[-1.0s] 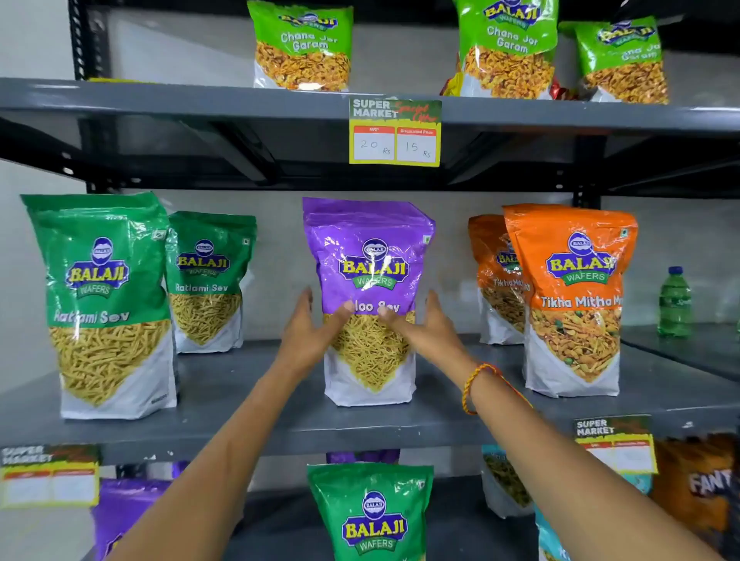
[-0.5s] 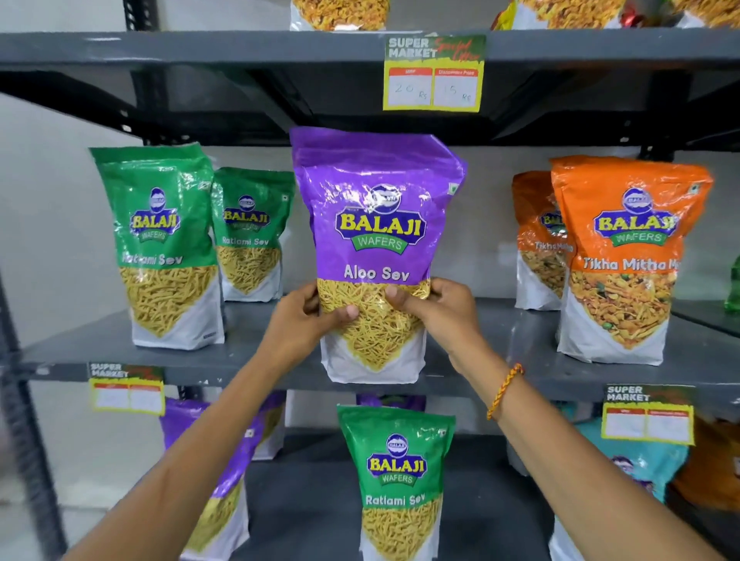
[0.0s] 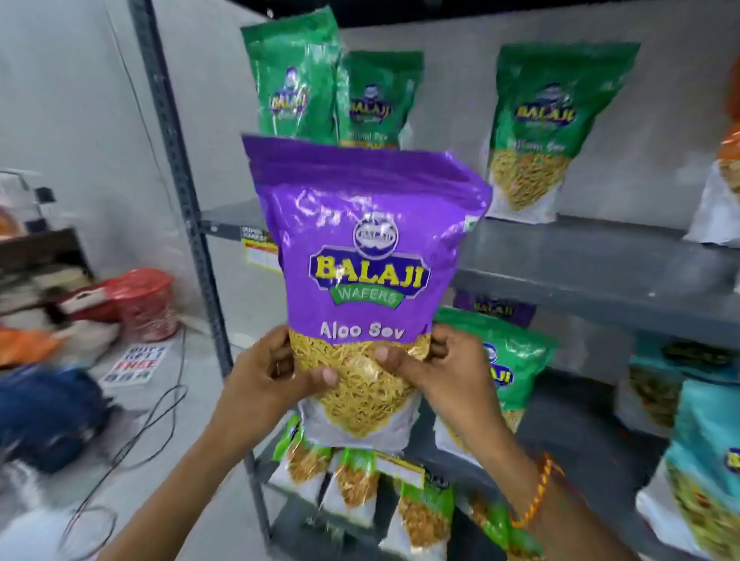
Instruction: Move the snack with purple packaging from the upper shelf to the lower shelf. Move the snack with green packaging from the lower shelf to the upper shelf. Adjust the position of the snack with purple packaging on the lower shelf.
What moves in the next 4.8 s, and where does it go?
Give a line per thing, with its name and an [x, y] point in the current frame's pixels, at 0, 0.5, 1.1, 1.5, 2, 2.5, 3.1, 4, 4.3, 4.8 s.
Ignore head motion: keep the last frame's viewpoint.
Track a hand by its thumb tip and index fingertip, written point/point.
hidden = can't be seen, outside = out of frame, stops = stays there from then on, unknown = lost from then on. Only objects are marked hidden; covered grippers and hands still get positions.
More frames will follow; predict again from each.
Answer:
purple Aloo Sev snack bag: [362, 298] [369, 358] [379, 347] [379, 347] [379, 347] [379, 347] [379, 347] [379, 347] [379, 347] [380, 361]
green Ratlami Sev snack bag: [499, 376] [499, 376] [499, 376] [479, 381] [545, 430] [589, 211] [532, 143] [534, 157] stops
left hand: [338, 389]/[330, 338] [360, 393]/[348, 361] [371, 401]/[362, 376] [459, 437]/[449, 406] [505, 481]/[501, 441] [522, 354]/[520, 319] [486, 214]/[494, 198] [475, 226]/[464, 197] [399, 328]/[389, 323] [360, 410]/[349, 375]
right hand: [372, 354]/[385, 334] [373, 383]/[383, 372] [408, 395]/[418, 381] [483, 421]/[503, 410] [544, 496]/[563, 473] [623, 356]/[633, 307] [540, 205]/[552, 194] [555, 195]/[586, 184] [419, 314]/[427, 317] [389, 399]/[396, 382]

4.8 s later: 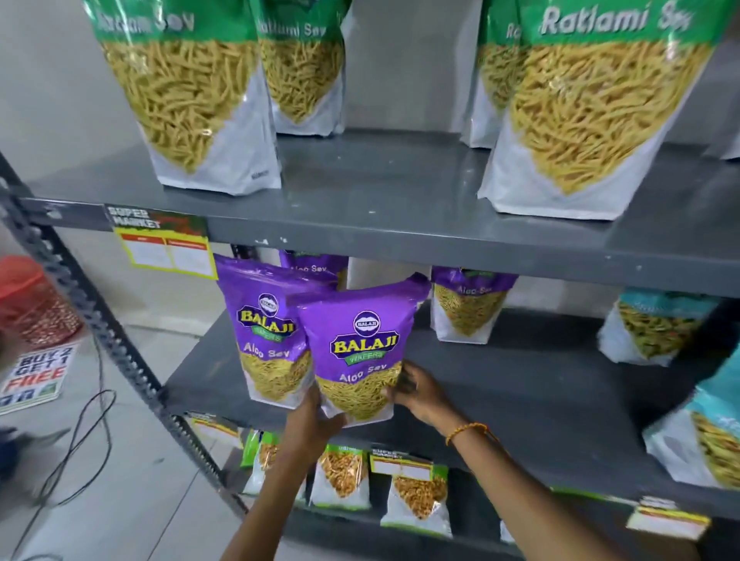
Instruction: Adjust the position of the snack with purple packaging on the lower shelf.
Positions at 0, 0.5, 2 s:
purple Aloo Sev snack bag: [361, 354] [466, 349] [484, 369]
left hand: [349, 423]/[325, 379] [447, 404]/[431, 375] [474, 417]/[450, 385]
right hand: [381, 398]/[384, 374] [474, 390]/[484, 375] [493, 415]/[501, 403]

